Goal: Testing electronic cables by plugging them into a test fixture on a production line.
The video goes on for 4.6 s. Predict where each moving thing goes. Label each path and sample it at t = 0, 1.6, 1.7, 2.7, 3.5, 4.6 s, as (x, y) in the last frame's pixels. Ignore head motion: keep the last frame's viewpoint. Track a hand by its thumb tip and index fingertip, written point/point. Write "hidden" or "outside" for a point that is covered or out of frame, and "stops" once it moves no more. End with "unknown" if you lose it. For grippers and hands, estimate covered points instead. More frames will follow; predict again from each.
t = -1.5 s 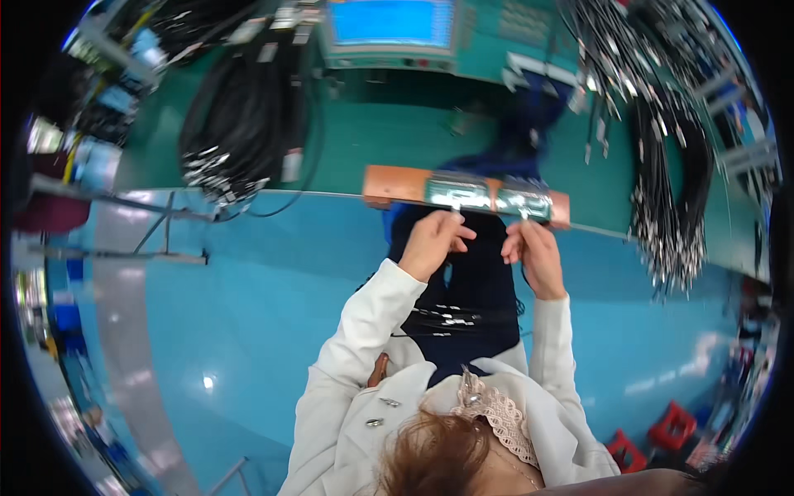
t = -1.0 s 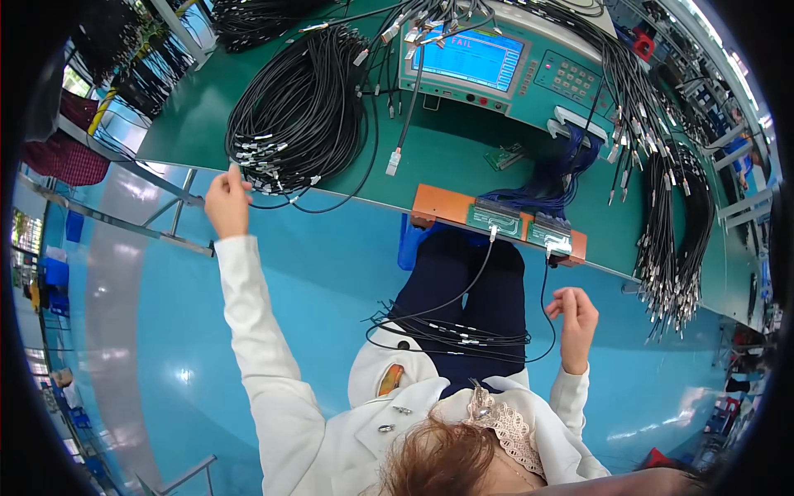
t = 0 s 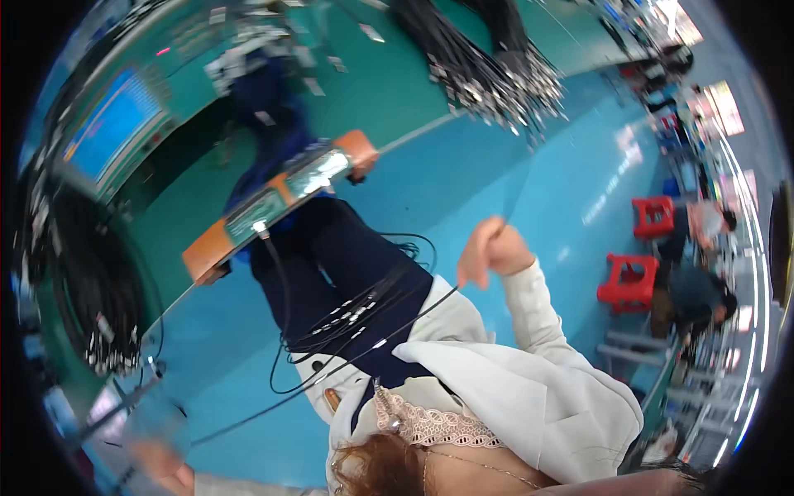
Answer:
black cable with metal plugs: (333, 351) (350, 343) (352, 343) hidden (375, 358) (371, 336)
black cable with metal plugs: (347, 363) (370, 356) (367, 357) hidden (416, 372) (390, 349)
left hand: (139, 449)/(134, 433) (280, 312)/(294, 312) (278, 312)/(293, 310) (285, 380)/(276, 374) (330, 226)/(319, 219) (245, 462)/(238, 451)
right hand: (478, 240)/(474, 262) (325, 253)/(323, 239) (323, 255)/(319, 237) (319, 370)/(309, 379) (483, 277)/(469, 288) (560, 148)/(549, 147)

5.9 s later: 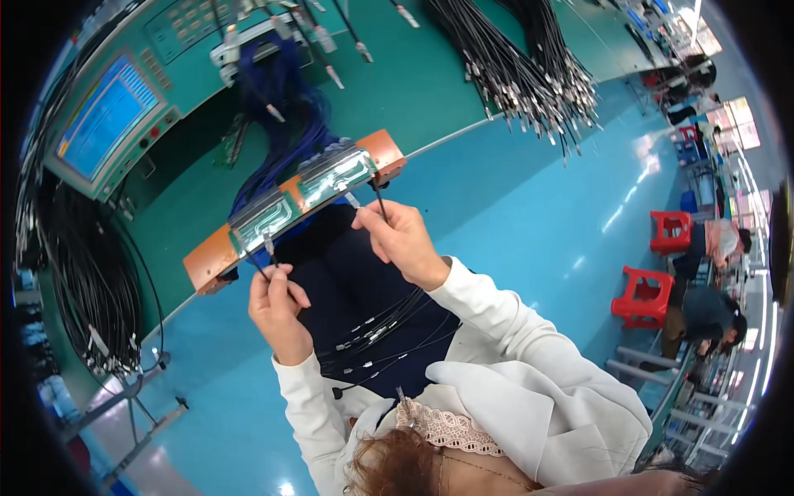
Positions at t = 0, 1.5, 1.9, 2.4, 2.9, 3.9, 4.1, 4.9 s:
black cable with metal plugs: (370, 363) (362, 367) (362, 368) (363, 367) (361, 364) (371, 382) stops
black cable with metal plugs: (375, 376) (367, 378) (368, 379) (369, 378) (369, 373) (385, 395) (391, 390) (385, 383)
left hand: (277, 270)/(287, 271) (281, 262)/(299, 261) (283, 263)/(301, 261) (285, 254)/(300, 254) (283, 252)/(296, 254) (227, 407)/(237, 399) (231, 401)/(243, 393) (273, 330)/(271, 321)

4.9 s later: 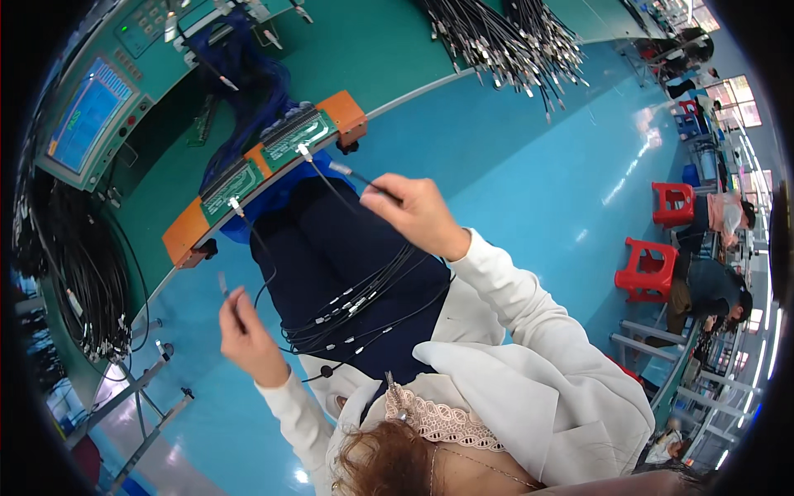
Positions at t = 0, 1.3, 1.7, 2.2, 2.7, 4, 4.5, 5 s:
black cable with metal plugs: (360, 351) (393, 330) (392, 331) (388, 329) (386, 330) (360, 348) stops
black cable with metal plugs: hidden hidden hidden hidden hidden hidden (70, 234) (125, 348)
left hand: (247, 299)/(246, 291) (265, 240)/(285, 233) (264, 232)/(287, 227) (255, 223)/(276, 222) (250, 223)/(264, 225) (155, 307)/(160, 298) (104, 384)/(101, 380) (210, 460)/(214, 448)
right hand: (373, 196)/(375, 195) (342, 182)/(339, 190) (336, 177)/(340, 181) (321, 165)/(322, 182) (322, 165)/(323, 181) (399, 150)/(395, 160) (390, 198)/(386, 211) (212, 241)/(209, 265)

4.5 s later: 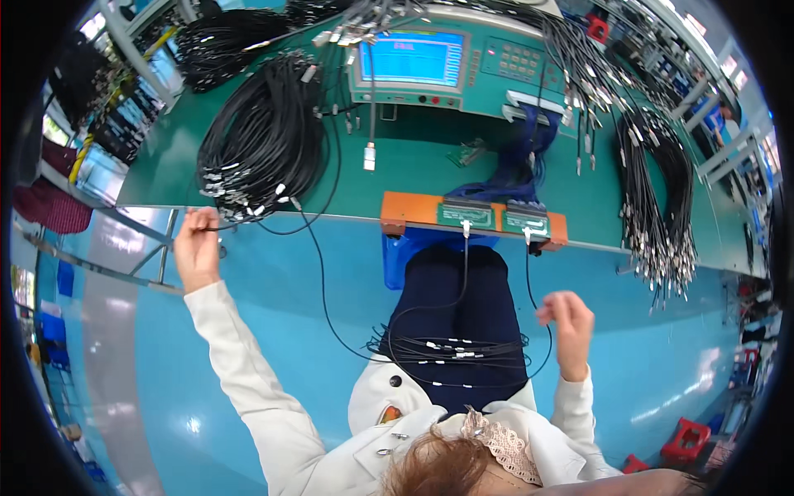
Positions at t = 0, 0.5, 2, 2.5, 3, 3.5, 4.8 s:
black cable with metal plugs: (437, 384) (437, 384) (496, 366) (480, 368) (443, 414) (428, 394) (437, 396)
black cable with metal plugs: (298, 99) (311, 220) hidden (572, 385) (477, 432) (460, 401) (472, 400)
left hand: (195, 211)/(194, 206) (263, 361)/(286, 357) (515, 326)/(526, 311) (365, 337)/(371, 299) (417, 273)/(413, 258) (449, 255)/(449, 264) (458, 258)/(460, 269)
right hand: (555, 298)/(544, 305) (449, 232)/(430, 244) (561, 318)/(557, 301) (685, 313)/(671, 298) (547, 279)/(537, 283) (524, 255)/(522, 265) (524, 252)/(523, 263)

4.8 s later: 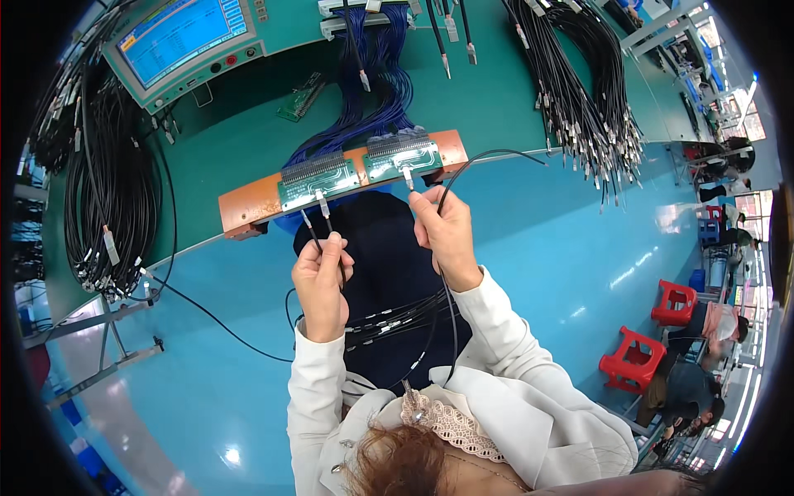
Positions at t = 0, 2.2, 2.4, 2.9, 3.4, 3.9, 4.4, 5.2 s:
black cable with metal plugs: (378, 389) (353, 390) (353, 390) (343, 391) (368, 338) (376, 332) stops
black cable with metal plugs: (409, 394) (382, 388) (361, 388) (377, 379) (383, 365) (375, 375) (387, 368) (387, 368)
left hand: (333, 235)/(342, 246) (143, 425)/(145, 414) (159, 370)/(169, 364) (335, 238)/(333, 245) (170, 318)/(182, 316) (288, 265)/(306, 257) (335, 229)/(350, 231) (331, 222)/(341, 227)
right hand: (415, 195)/(419, 209) (624, 255)/(613, 249) (590, 216)/(570, 215) (411, 199)/(413, 208) (564, 206)/(563, 216) (438, 201)/(421, 213) (411, 189)/(400, 207) (412, 183)/(400, 203)

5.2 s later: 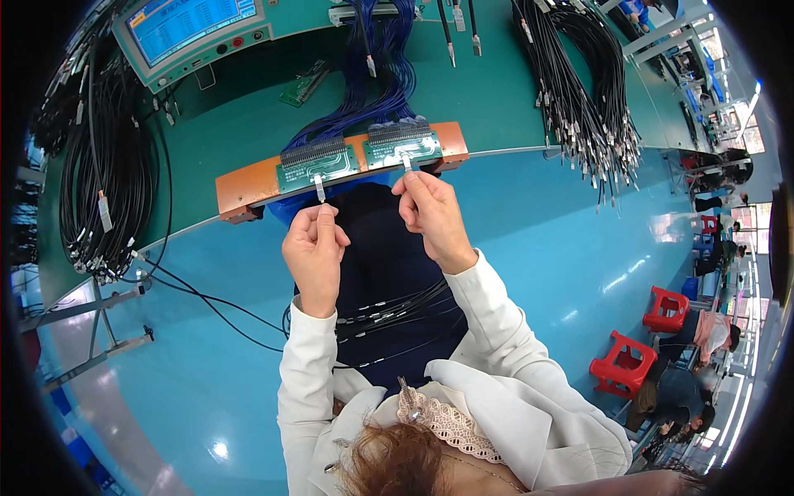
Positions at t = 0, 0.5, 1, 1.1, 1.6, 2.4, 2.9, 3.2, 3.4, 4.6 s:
black cable with metal plugs: (357, 335) (357, 335) (357, 335) (357, 335) (355, 331) (431, 305) hidden hidden hidden hidden
black cable with metal plugs: (372, 319) (372, 319) (372, 319) (372, 319) (362, 322) (432, 296) hidden hidden hidden hidden
black cable with metal plugs: (378, 361) (379, 362) (380, 362) (382, 357) (382, 357) (382, 357) (382, 357) (382, 357) (376, 361) (352, 335)
left hand: (328, 208)/(337, 214) (330, 202)/(337, 212) (318, 206)/(321, 209) (265, 237)/(259, 237) (223, 339)/(232, 339) (306, 319)/(321, 329) (265, 324)/(270, 325) (300, 269)/(290, 250) (330, 279)/(335, 284) (85, 268)/(81, 257)
right hand: (411, 173)/(398, 193) (412, 174)/(400, 193) (418, 170)/(402, 188) (462, 179)/(446, 190) (465, 246)/(462, 258) (483, 248)/(485, 254) (496, 230)/(491, 237) (470, 199)/(456, 201) (444, 226)/(433, 239) (392, 235)/(383, 232)

